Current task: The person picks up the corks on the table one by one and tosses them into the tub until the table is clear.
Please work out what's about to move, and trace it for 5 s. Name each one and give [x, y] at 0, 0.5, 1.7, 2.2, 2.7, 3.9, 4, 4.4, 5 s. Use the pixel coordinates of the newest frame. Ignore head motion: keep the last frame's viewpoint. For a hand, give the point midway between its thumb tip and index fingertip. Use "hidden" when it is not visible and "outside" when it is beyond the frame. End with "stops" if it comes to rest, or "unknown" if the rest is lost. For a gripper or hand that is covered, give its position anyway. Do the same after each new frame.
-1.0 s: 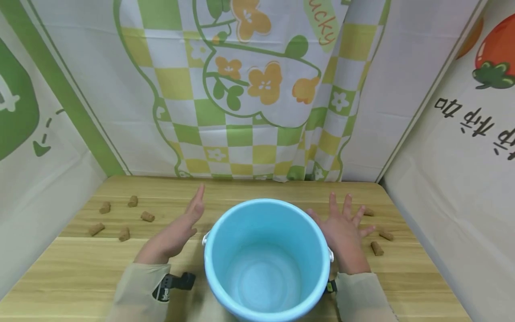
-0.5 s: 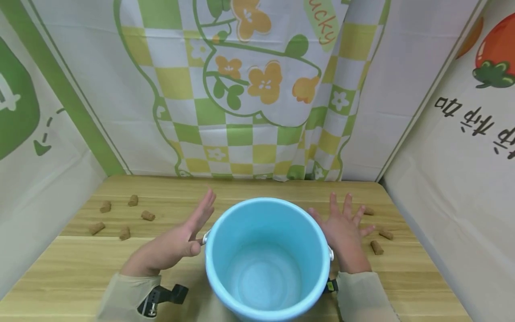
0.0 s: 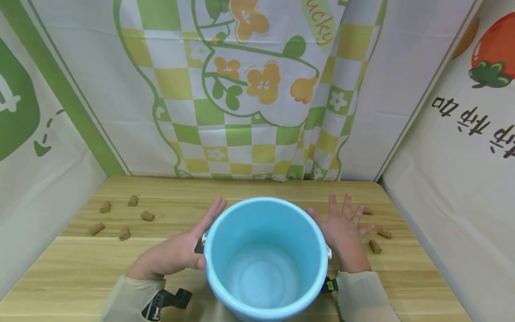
light blue plastic bucket: [266, 259] [266, 259] [266, 258] [265, 256] [261, 248] stops
left hand: [208, 222] [211, 225] [218, 231] [217, 228] [215, 221] stops
right hand: [313, 199] [313, 200] [311, 201] [313, 202] [313, 201] [328, 186] [332, 185] [353, 179] [376, 176]

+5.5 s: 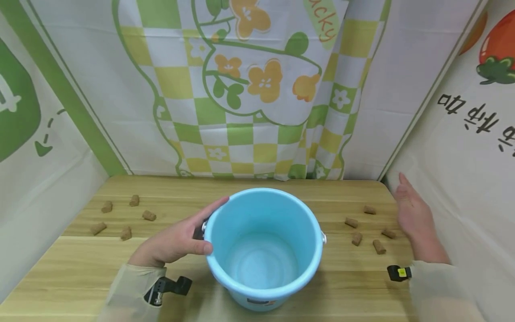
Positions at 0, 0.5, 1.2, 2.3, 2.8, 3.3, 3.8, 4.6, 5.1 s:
right hand: [392, 178] [402, 184] [397, 210] [382, 223] [378, 226] stops

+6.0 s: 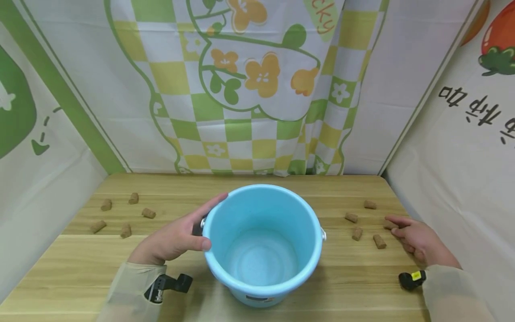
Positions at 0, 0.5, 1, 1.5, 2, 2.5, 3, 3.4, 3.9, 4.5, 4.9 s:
brown cork: [389, 224] [391, 224] [391, 224] [392, 224] [392, 223] [393, 223] [395, 224] [396, 223] [401, 220] [401, 209] [394, 195]
right hand: [378, 222] [379, 220] [377, 220] [378, 219] [380, 220] [381, 220] [382, 219] [385, 218] [391, 213] [391, 203] [384, 191]

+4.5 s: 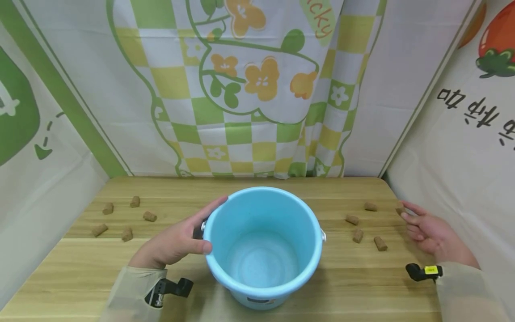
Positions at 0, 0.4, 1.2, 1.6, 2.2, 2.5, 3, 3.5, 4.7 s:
brown cork: [401, 211] [394, 197] [372, 183] [357, 182] [333, 188] [319, 193] [304, 201] [297, 201] [283, 229]
right hand: [391, 205] [384, 193] [361, 181] [347, 180] [320, 187] [307, 193] [295, 199] [288, 199] [267, 204]

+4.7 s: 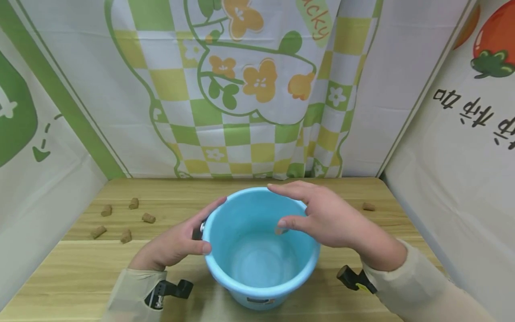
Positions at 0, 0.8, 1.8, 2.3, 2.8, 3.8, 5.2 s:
brown cork: [282, 229] [238, 257] stops
right hand: [266, 204] [277, 200] [301, 182] [320, 172] [341, 169] [370, 196] [358, 202]

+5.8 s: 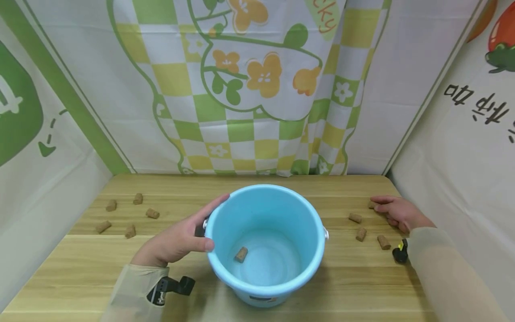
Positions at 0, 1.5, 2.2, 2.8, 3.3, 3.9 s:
brown cork: [373, 205] [375, 206] [377, 207] [379, 209] [380, 210] [382, 212]

